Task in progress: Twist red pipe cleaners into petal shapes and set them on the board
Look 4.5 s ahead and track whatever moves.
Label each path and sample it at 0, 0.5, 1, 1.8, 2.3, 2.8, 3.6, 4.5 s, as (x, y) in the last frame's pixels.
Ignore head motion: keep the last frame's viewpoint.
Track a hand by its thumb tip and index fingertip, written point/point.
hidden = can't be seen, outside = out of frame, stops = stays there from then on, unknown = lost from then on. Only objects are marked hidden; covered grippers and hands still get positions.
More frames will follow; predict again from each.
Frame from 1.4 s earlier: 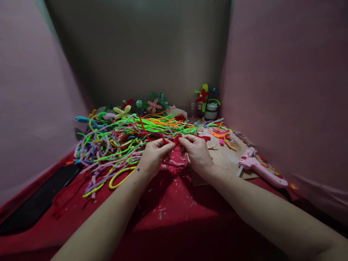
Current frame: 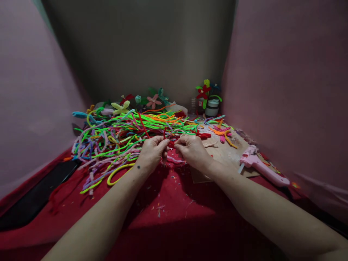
red pipe cleaner petal: (171, 143) (170, 141) (171, 138) (174, 139) (177, 136) stops
left hand: (172, 141)/(169, 147) (171, 139)/(165, 144) (171, 138)/(169, 140) (174, 141)/(173, 142) (173, 142)/(171, 142) (173, 140)/(173, 142) (173, 142)/(173, 145) (161, 132)/(159, 127)
right hand: (174, 146)/(174, 151) (174, 142)/(176, 148) (176, 138)/(178, 139) (176, 135)/(177, 138) (176, 142)/(175, 138) (176, 137)/(174, 138) (175, 137)/(176, 139) (172, 138)/(174, 148)

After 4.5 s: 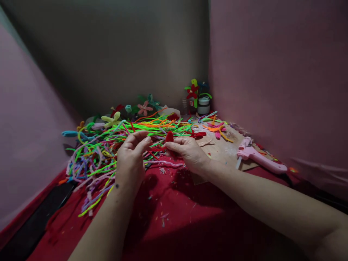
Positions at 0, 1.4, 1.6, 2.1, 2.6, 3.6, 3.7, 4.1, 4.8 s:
red pipe cleaner petal: (169, 139) (168, 149) (173, 139) (176, 137) (184, 131) (175, 141) (175, 141) (178, 140) (174, 141)
left hand: (154, 139)/(151, 135) (161, 143)/(162, 144) (154, 137)/(156, 141) (175, 152)/(173, 158) (175, 157)/(169, 165) (166, 147)/(165, 150) (166, 149)/(164, 152) (176, 157)/(174, 158) (168, 152)/(168, 155)
right hand: (166, 143)/(170, 153) (162, 157)/(169, 162) (165, 147)/(172, 153) (168, 144)/(170, 147) (175, 137)/(178, 139) (170, 149)/(172, 150) (170, 150)/(173, 152) (170, 150)/(175, 152) (170, 146)/(170, 150)

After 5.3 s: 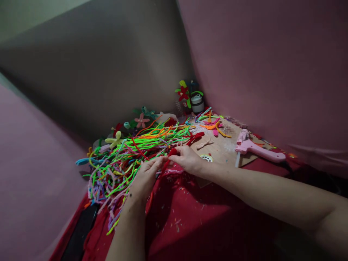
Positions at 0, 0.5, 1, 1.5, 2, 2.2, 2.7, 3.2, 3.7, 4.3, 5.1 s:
red pipe cleaner petal: (171, 154) (174, 151) (170, 134) (186, 139) (192, 139) stops
red pipe cleaner: (140, 150) (140, 150) (140, 150) (140, 150) (140, 150) (138, 150) (127, 149) (157, 148) (169, 149) (164, 150) (156, 150)
left hand: (165, 159)/(171, 163) (169, 164)/(172, 166) (163, 152)/(163, 154) (182, 137)/(181, 137) (151, 153)/(151, 155) (143, 154)/(140, 158) (140, 150)/(139, 155) (154, 149)/(150, 152) (165, 152)/(164, 153) (173, 154)/(172, 151) (169, 155)/(171, 153)
right hand: (169, 158)/(169, 161) (169, 158)/(170, 160) (166, 153)/(171, 164) (157, 185)/(168, 187) (160, 202)/(171, 202) (162, 207)/(174, 207) (160, 194)/(170, 199) (176, 141)/(175, 153) (175, 143)/(173, 148) (172, 160)/(172, 169) (167, 158)/(169, 163)

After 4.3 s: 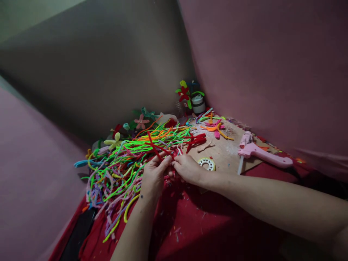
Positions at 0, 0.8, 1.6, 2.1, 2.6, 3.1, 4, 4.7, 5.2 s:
red pipe cleaner: (163, 154) (154, 155) (153, 155) (154, 157) (155, 159) (156, 159) (159, 155) (161, 153) (170, 157)
left hand: (172, 158)/(172, 154) (168, 159)/(170, 156) (165, 157)/(164, 163) (161, 156)/(158, 165) (165, 157)/(158, 166) (169, 159)/(161, 167) (168, 159)/(168, 162) (167, 161)/(168, 161) (167, 164)/(169, 163)
right hand: (172, 164)/(171, 173) (166, 162)/(168, 167) (165, 167)/(169, 163) (167, 170)/(168, 167) (168, 167)/(171, 170) (169, 170)/(169, 171) (172, 161)/(173, 163) (172, 161)/(172, 163) (172, 165)/(173, 168)

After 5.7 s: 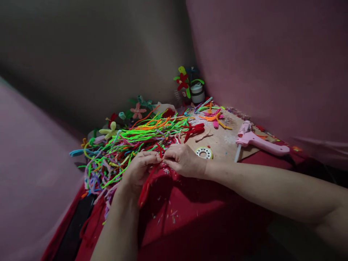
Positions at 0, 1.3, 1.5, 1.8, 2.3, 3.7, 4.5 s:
red pipe cleaner: (160, 154) (157, 147) (157, 148) (157, 144) (162, 154) (166, 146) (170, 152)
left hand: (162, 161)/(156, 166) (157, 150)/(157, 152) (158, 151)/(158, 157) (161, 154)/(160, 159) (160, 153)/(161, 158) (164, 152)/(160, 152) (174, 158)/(170, 162)
right hand: (165, 160)/(166, 166) (161, 153)/(165, 159) (164, 153)/(166, 158) (163, 151)/(155, 149) (163, 156)/(163, 162) (169, 148)/(170, 149) (170, 152)/(172, 154)

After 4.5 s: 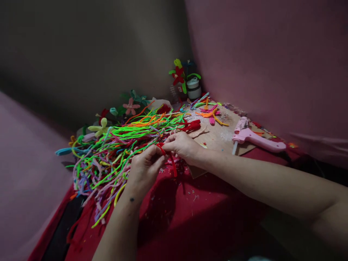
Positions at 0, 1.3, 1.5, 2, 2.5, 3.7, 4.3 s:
left hand: (168, 156)/(164, 160) (165, 152)/(160, 158) (166, 155)/(160, 157) (169, 154)/(166, 151) (168, 160)/(167, 150) (163, 149)/(163, 150) (166, 149)/(166, 155)
right hand: (164, 150)/(166, 152) (163, 148)/(166, 149) (162, 148)/(166, 150) (163, 142)/(166, 141) (165, 142)/(168, 144) stops

